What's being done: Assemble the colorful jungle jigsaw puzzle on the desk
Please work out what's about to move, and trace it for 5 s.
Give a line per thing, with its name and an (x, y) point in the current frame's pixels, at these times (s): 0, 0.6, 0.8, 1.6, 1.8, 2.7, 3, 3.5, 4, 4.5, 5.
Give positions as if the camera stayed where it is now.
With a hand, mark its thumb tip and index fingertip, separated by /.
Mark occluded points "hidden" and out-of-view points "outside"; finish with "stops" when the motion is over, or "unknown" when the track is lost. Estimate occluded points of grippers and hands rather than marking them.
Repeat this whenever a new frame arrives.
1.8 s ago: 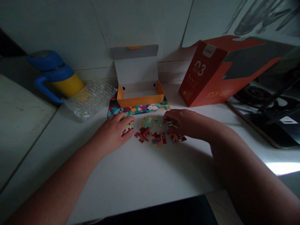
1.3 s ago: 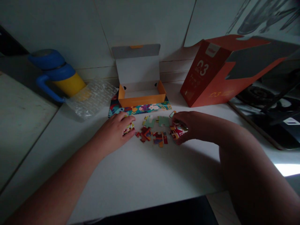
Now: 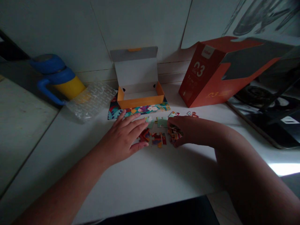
stack of red and green puzzle pieces: (175, 133) (188, 125) (196, 123) (206, 117) (200, 119) (177, 126) (169, 131) (152, 158) (166, 147) (168, 152) (168, 155)
stack of yellow patterned puzzle pieces: (125, 129) (119, 127) stops
left hand: (146, 143)/(149, 126) (147, 147)/(149, 140) (146, 146)/(149, 140) (145, 144)/(148, 138) (146, 144)/(148, 138) (148, 145)/(147, 135) (147, 143)/(146, 134) (137, 130)/(140, 128) (149, 152)/(149, 153) (153, 165)/(152, 164) (153, 161)/(147, 163)
right hand: (176, 145)/(171, 133) (182, 136)/(183, 132) (191, 135)/(192, 132) (200, 129)/(202, 127) unknown

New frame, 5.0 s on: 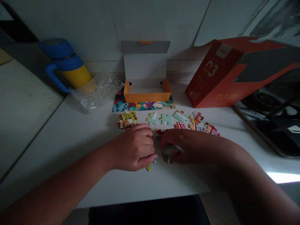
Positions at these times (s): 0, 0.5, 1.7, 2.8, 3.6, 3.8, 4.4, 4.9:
stack of red and green puzzle pieces: (171, 152) (175, 146) (193, 159) stops
stack of yellow patterned puzzle pieces: (127, 119) (127, 119) (127, 119) (125, 118) (116, 116) (119, 118) (116, 113) (124, 120)
left hand: (156, 156)/(150, 157) (155, 153)/(149, 154) (139, 130)/(140, 114) (130, 124)/(130, 115) (121, 121)/(122, 112) (124, 125)/(126, 115) (124, 122)/(124, 112) (127, 127)/(129, 117)
right hand: (175, 160)/(164, 152) (174, 158)/(166, 141) (178, 139)/(182, 139) (166, 128)/(169, 128) (166, 129)/(169, 131) stops

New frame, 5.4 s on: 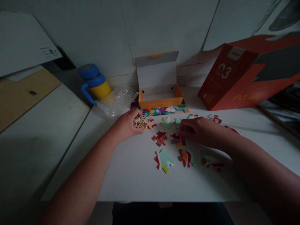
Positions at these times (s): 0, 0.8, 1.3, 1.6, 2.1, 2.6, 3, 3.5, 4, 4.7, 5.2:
stack of yellow patterned puzzle pieces: (139, 122) (138, 123) (128, 118) (123, 122) (126, 121) (120, 120) (130, 127) (131, 126) (131, 126) (114, 128) (121, 122)
left hand: (142, 128)/(141, 118) (142, 129)/(141, 121) (134, 126)/(130, 116) (128, 130)/(125, 121) (131, 128)/(128, 120) (127, 129)/(124, 120) (135, 135)/(133, 124) (136, 131)/(134, 125) (133, 131)/(133, 124) (114, 135)/(115, 130) (125, 128)/(123, 124)

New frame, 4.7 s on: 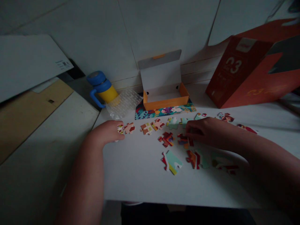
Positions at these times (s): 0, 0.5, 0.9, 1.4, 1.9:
stack of yellow patterned puzzle pieces: (121, 129) (128, 123) (116, 120) (114, 124) (108, 118)
left hand: (122, 136)/(122, 132) (132, 130)/(130, 126) (122, 128)/(120, 124) (120, 132)/(117, 128) (114, 123)/(111, 120)

